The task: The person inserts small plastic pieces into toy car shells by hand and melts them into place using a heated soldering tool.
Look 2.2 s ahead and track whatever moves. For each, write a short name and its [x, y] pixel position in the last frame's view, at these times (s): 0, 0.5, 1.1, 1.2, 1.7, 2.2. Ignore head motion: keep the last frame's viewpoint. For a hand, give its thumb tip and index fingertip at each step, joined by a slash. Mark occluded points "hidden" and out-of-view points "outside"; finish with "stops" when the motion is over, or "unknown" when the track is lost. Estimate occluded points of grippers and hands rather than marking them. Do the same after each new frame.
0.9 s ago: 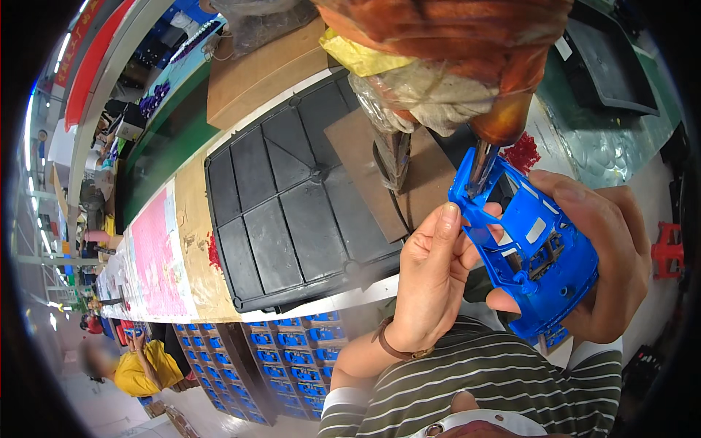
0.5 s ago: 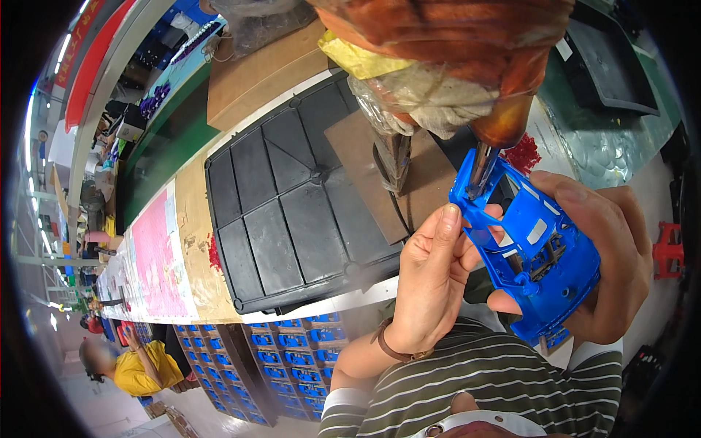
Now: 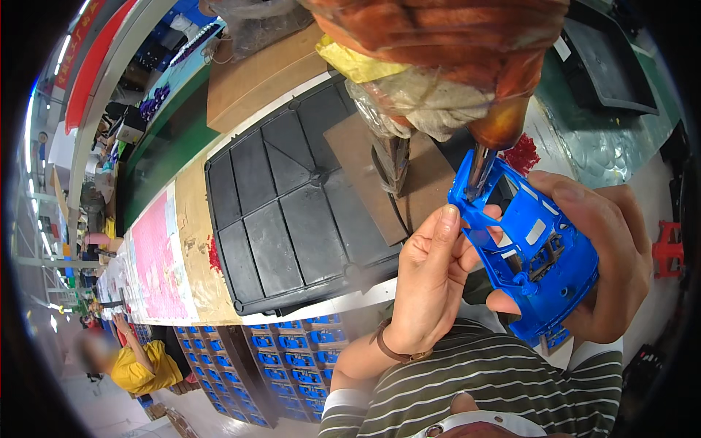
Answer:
blue toy car shell: [528, 243] [526, 242] [514, 229] [511, 224] [528, 293] [316, 347]
left hand: [447, 210]/[484, 205] [443, 210]/[484, 206] [447, 201]/[487, 200] [450, 200]/[489, 200] [464, 296]/[440, 257] [330, 351]/[298, 360]
right hand: [484, 308]/[568, 184] [483, 306]/[565, 186] [483, 297]/[542, 184] [486, 287]/[534, 181] [509, 344]/[573, 244] [348, 396]/[325, 329]

